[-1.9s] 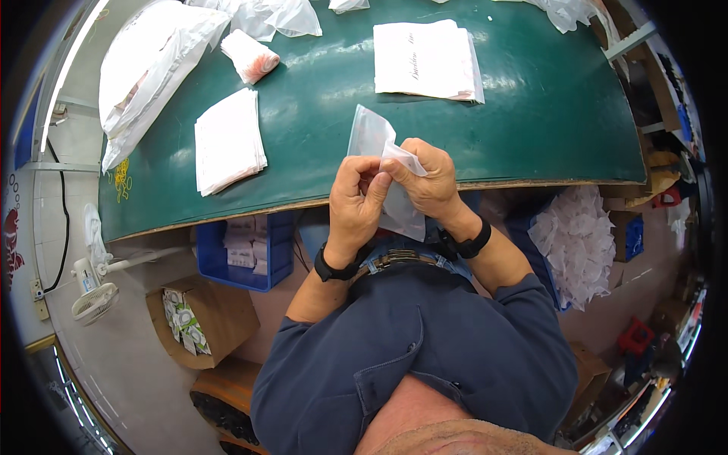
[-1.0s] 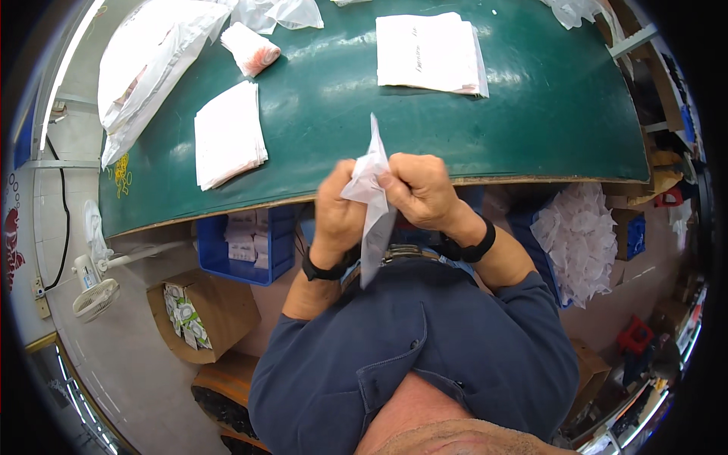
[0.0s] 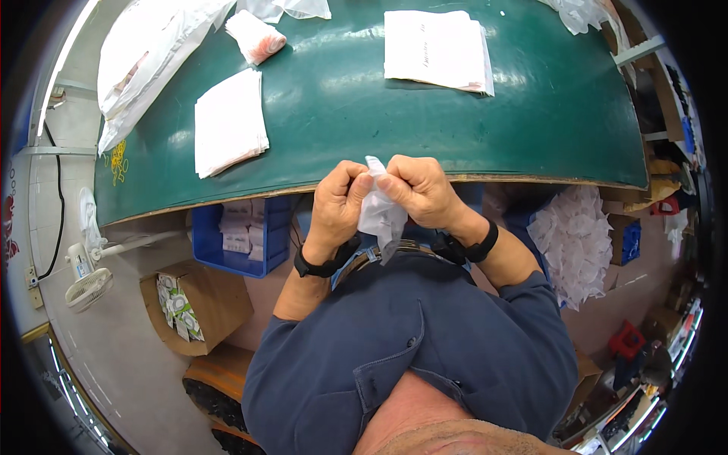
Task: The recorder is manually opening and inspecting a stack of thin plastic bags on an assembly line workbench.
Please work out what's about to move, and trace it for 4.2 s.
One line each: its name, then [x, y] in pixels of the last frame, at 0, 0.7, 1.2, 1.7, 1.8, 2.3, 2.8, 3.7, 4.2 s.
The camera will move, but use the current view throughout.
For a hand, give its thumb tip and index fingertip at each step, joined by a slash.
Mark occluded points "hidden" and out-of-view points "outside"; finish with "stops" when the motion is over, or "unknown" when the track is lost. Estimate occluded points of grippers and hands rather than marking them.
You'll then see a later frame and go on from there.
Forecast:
frosted plastic zip bag with black script: [382, 208] [380, 198] [384, 189] [379, 198] [366, 187] [391, 143] [384, 182] stops
left hand: [368, 176]/[366, 180] [367, 177]/[364, 186] [365, 176]/[362, 186] [352, 154]/[358, 158] [348, 152]/[354, 155] [332, 155]/[338, 158] [367, 164]/[360, 161] [387, 181]/[366, 182] [368, 174]/[372, 163]
right hand: [380, 181]/[395, 193] [380, 172]/[395, 180] [391, 164]/[400, 175] [388, 165]/[394, 173] [398, 154]/[401, 162] [449, 117]/[445, 134] [403, 141]/[406, 125] [384, 177]/[396, 171] [391, 171]/[400, 170]

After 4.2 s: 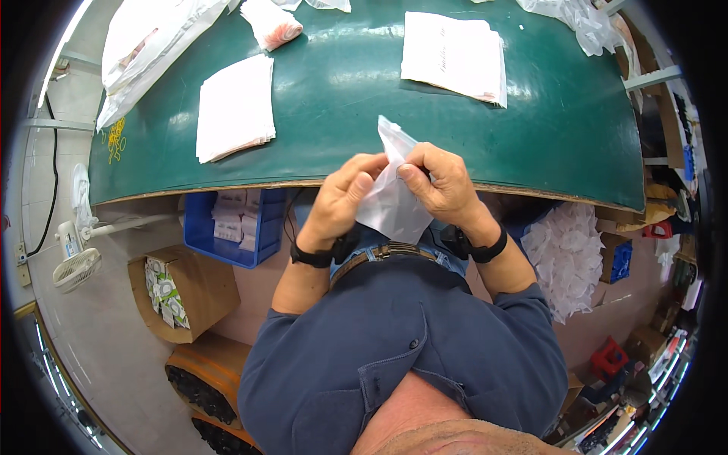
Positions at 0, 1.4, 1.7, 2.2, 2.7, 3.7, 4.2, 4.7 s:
frosted plastic zip bag with black script: [394, 188] [392, 201] [395, 190] [391, 193] [402, 196] [398, 194] [404, 197] [421, 207]
left hand: [379, 174]/[382, 163] [375, 175]/[376, 183] [365, 173]/[370, 185] [365, 170]/[367, 186] [392, 181]/[375, 176] [383, 181]/[374, 180] [385, 186]/[375, 180] [400, 207]/[402, 200]
right hand: [401, 173]/[410, 173] [404, 176]/[414, 186] [410, 170]/[417, 179] [411, 179]/[417, 168] [416, 166]/[424, 167] [410, 180]/[419, 180] [420, 175]/[429, 174] [431, 174]/[441, 174]

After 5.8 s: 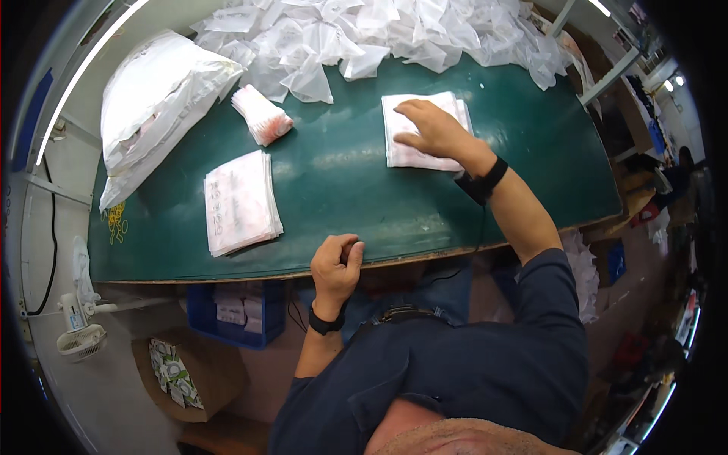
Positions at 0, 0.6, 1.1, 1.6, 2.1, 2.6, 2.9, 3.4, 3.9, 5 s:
frosted plastic zip bag with black script: [421, 131] [420, 127] [428, 129] [389, 210] [393, 227] [398, 236] [401, 239] [402, 231] [393, 255] [384, 270]
left hand: [359, 242]/[353, 240] [360, 242]/[354, 238] [357, 238]/[353, 234] [361, 203]/[375, 197] [371, 227]/[373, 219] [383, 237]/[385, 232] [380, 232]/[382, 231] [399, 236]/[377, 220] [378, 236]/[376, 235] [354, 241]/[354, 244]
right hand: [399, 128]/[400, 103] [428, 156]/[421, 147] [445, 144]/[446, 143] [415, 257]/[411, 251] [426, 221]/[427, 206] [414, 230]/[407, 226] [417, 228]/[408, 223] [408, 227]/[414, 225] [406, 251]/[412, 250] [400, 250]/[407, 252]

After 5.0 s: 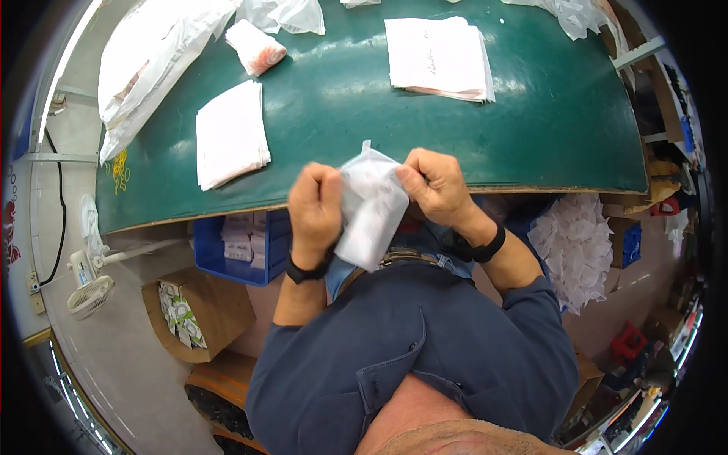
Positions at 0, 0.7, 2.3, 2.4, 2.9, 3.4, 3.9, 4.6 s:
frosted plastic zip bag with black script: [371, 202] [380, 202] [389, 220] [388, 221] [392, 224] [391, 162] [390, 173] [385, 192]
left hand: [340, 168]/[341, 172] [369, 184]/[362, 189] [352, 172]/[361, 185] [346, 168]/[359, 180] [360, 181]/[374, 182] [391, 229]/[361, 167] [384, 187]/[384, 163] [375, 183]/[370, 182]
right hand: [390, 181]/[400, 184] [392, 179]/[403, 185] [401, 185]/[411, 182] [401, 185]/[410, 182] [399, 184]/[403, 186] [411, 121]/[415, 141] [407, 130]/[419, 149] [393, 189]/[402, 168]

